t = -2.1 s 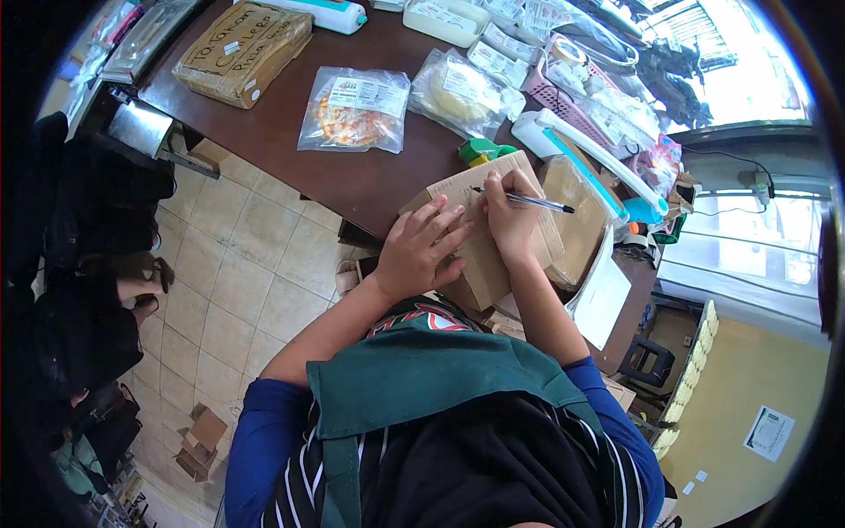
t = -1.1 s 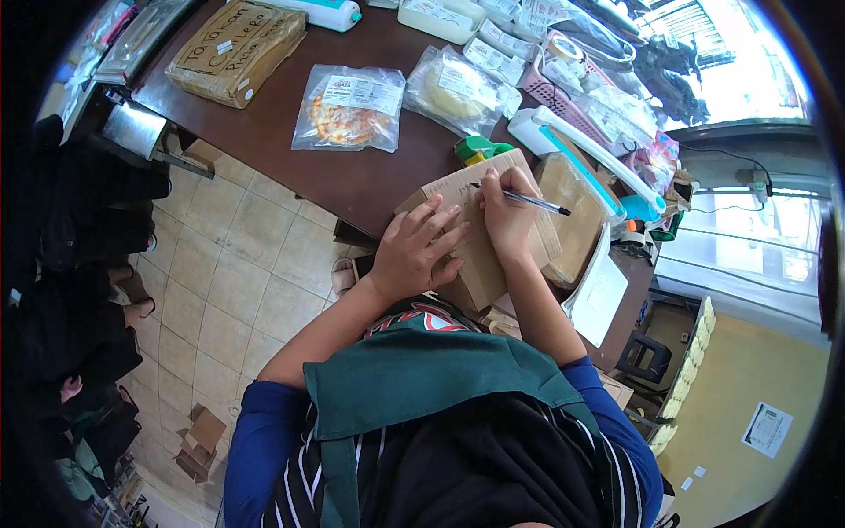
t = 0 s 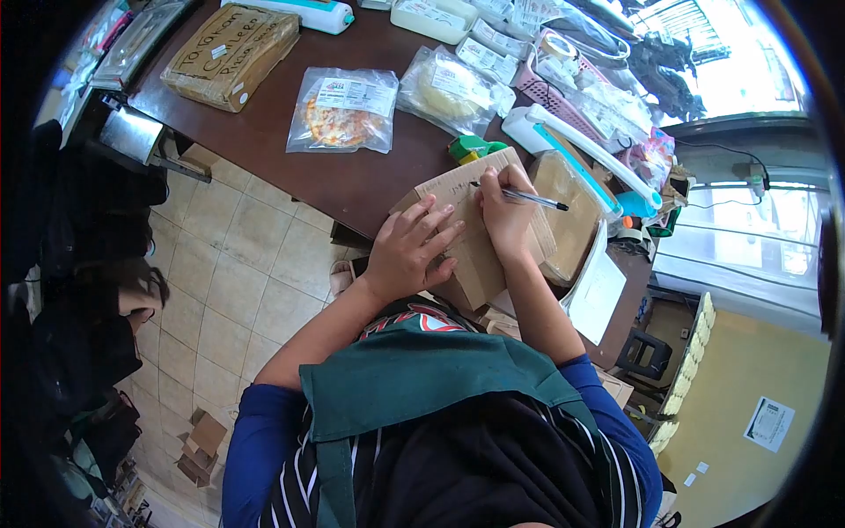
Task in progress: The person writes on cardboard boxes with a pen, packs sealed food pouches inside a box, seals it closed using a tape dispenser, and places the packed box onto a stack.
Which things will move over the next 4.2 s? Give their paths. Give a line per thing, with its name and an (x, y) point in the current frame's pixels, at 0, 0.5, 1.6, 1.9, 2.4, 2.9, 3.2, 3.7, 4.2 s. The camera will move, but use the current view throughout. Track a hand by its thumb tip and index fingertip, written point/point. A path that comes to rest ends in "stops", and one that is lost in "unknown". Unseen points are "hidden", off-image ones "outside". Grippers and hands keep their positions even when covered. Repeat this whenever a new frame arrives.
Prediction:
black ballpoint pen: (520, 195) (524, 191) (527, 192) (526, 191) (531, 187) stops
right hand: (489, 168)/(497, 192) (488, 167)/(497, 189) (492, 170)/(502, 190) (494, 164)/(501, 188) (498, 162)/(506, 185) (500, 165)/(508, 187) (503, 163)/(509, 184) stops

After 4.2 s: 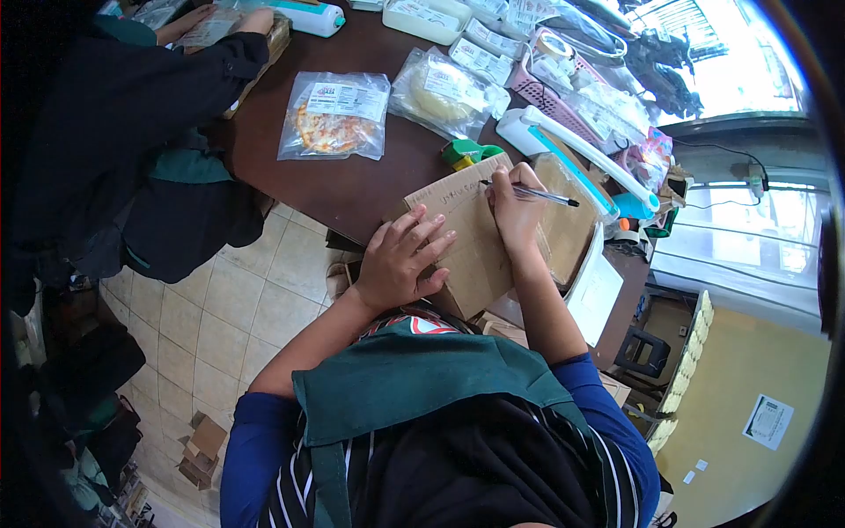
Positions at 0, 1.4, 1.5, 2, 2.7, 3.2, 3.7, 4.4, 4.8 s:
black ballpoint pen: (531, 193) (536, 193) (541, 190) (541, 190) (540, 188) (542, 188) (580, 193) (542, 226) (560, 289)
small cardboard box with flaps: (469, 235) (471, 236) (470, 235) (471, 234) (471, 234) (472, 235) (479, 236) (480, 241) (475, 257)
left hand: (445, 268)/(451, 236) (445, 268)/(451, 236) (445, 267)/(451, 236) (446, 267)/(451, 236) (446, 267)/(452, 236) (447, 268)/(451, 236) (446, 269)/(453, 237) (442, 261)/(403, 201) (402, 261)/(425, 209)
right hand: (498, 168)/(506, 191) (505, 169)/(515, 192) (514, 166)/(521, 189) (510, 166)/(516, 189) (512, 163)/(520, 188) (513, 164)/(521, 188) (564, 163)/(549, 171) (527, 207)/(519, 196) (550, 247)/(539, 236)

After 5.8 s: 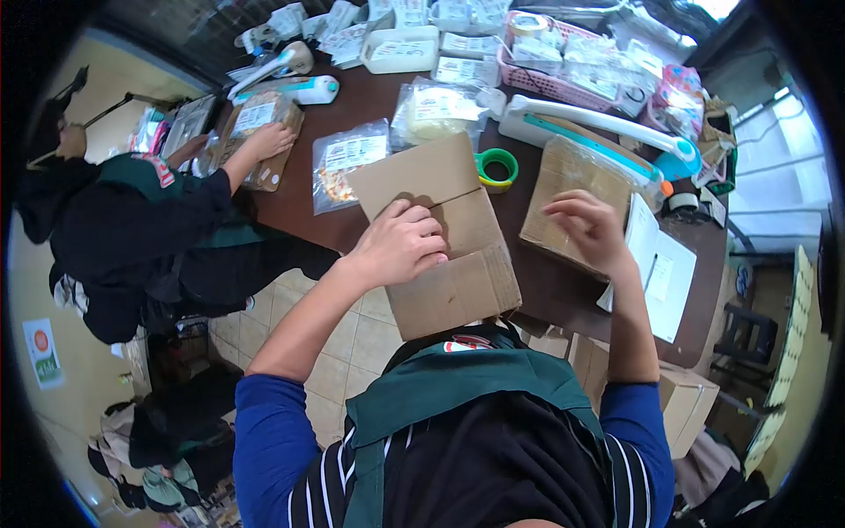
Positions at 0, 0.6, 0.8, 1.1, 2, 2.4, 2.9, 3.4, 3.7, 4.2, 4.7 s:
small cardboard box with flaps: (442, 251) (424, 264) (408, 274) (425, 265) (442, 281) (447, 302) (443, 328) (427, 331) stops
sealed pizza pouch: hidden (416, 281) (416, 281) (416, 281) (416, 281) (433, 302) (427, 324) (441, 355) (429, 357) (442, 349) (440, 350)
left hand: (440, 260)/(436, 249) (412, 257)/(392, 251) (364, 300)/(340, 287) (380, 316)/(362, 304) (410, 352)/(408, 343) (401, 366)/(398, 361) (386, 367)/(391, 349) (408, 363)/(413, 334) (406, 361)/(407, 332) (412, 357)/(438, 317) (411, 355)/(436, 321)
right hand: (558, 221)/(551, 214) (432, 240)/(423, 235) (431, 276)/(438, 260) (509, 250)/(515, 228) (447, 359)/(451, 336) (430, 285)/(467, 263) (432, 324)/(464, 281) (435, 302)/(461, 289) (458, 325)/(468, 300) (450, 295)/(456, 285) (453, 283)/(460, 273)

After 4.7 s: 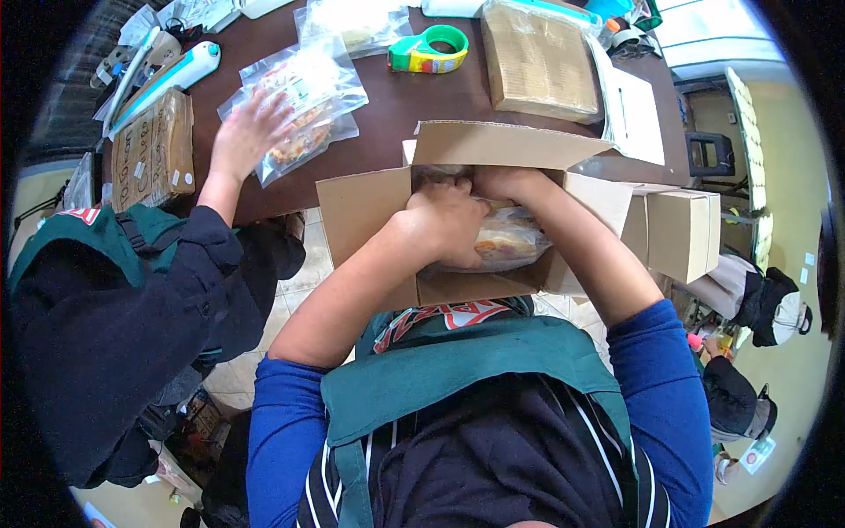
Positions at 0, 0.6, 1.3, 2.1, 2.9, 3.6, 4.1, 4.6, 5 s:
sealed pizza pouch: (297, 143) (297, 143) (297, 143) (297, 143) (297, 143) (273, 109) (273, 96) outside (481, 162)
sealed pizza pouch: (306, 84) (306, 84) (303, 100) (48, 219) (472, 170) (484, 170) (484, 170) (484, 170) hidden
sealed pizza pouch: (502, 240) (487, 221) (465, 158) (465, 158) hidden hidden hidden hidden hidden
left hand: (472, 264)/(473, 213) (462, 204)/(464, 167) (271, 144)/(271, 157) unknown
right hand: (465, 166)/(463, 154) (484, 177)/(482, 160) (453, 184)/(444, 124) (543, 125)/(464, 147) (512, 213)/(510, 177) (451, 184)/(460, 115) (405, 220)/(411, 139) (624, 74)/(551, 49) (571, 151)/(578, 108)

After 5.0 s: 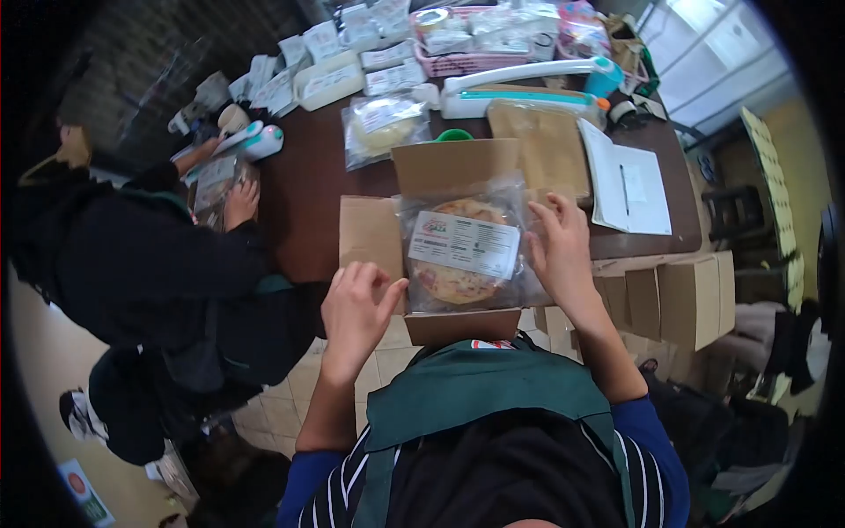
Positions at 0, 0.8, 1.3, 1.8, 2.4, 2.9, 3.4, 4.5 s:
sealed pizza pouch: (462, 251) (440, 229) (459, 251) (460, 250) (460, 250) (460, 250) hidden hidden
sealed pizza pouch: (218, 185) (218, 185) (218, 185) (218, 185) (218, 185) (276, 196) (455, 245) (463, 245)
left hand: (411, 289)/(391, 277) (461, 289)/(439, 214) (470, 300)/(440, 237) (328, 300)/(339, 307) (303, 226)/(308, 229) (226, 190)/(238, 198) (386, 291)/(371, 275) (375, 273)/(363, 242)
right hand: (526, 238)/(530, 201) (447, 248)/(457, 205) (471, 256)/(475, 210) (494, 236)/(497, 194) (457, 275)/(449, 228) (478, 223)/(469, 187) (505, 248)/(508, 208) (549, 260)/(546, 229)

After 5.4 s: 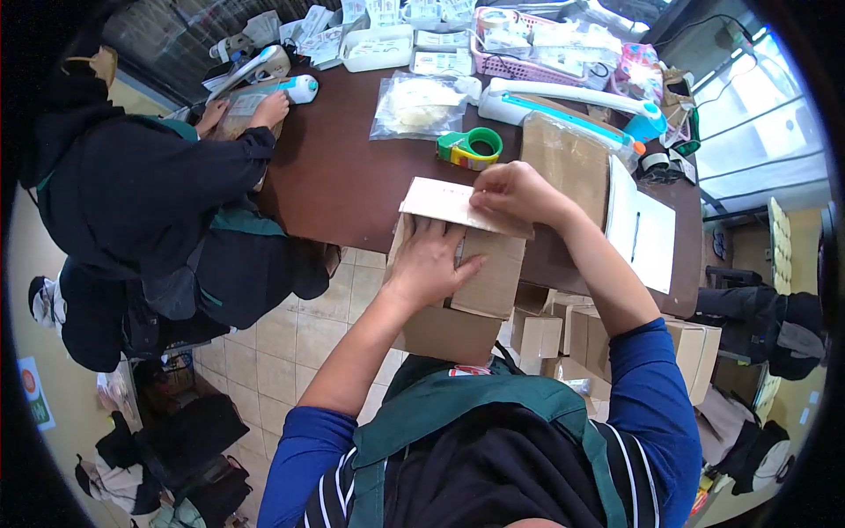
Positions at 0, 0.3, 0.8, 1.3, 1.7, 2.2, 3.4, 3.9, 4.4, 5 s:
small cardboard box with flaps: (458, 265) (452, 276) (451, 258) (449, 252) (469, 237) (465, 237) (470, 222) stops
green and yellow tape dispenser: (470, 148) (470, 148) (470, 148) (470, 148) (469, 148) (511, 195) (518, 241) (522, 247) (506, 287) (607, 368)
left hand: (476, 257)/(466, 221) (376, 307)/(376, 291) (457, 294)/(414, 249) (464, 279)/(458, 211) (479, 264)/(458, 203) (478, 271)/(472, 209) (469, 219)/(490, 233) (488, 224)/(505, 232) (478, 278)/(494, 271) (482, 258)/(477, 253)
right hand: (477, 191)/(479, 199) (466, 218)/(459, 198) (472, 216)/(461, 198) (475, 223)/(473, 195) (475, 159)/(463, 134) (534, 232)/(525, 157) (538, 274)/(535, 215) (536, 286)/(548, 218) (532, 334)/(556, 277) (611, 409)/(651, 342)

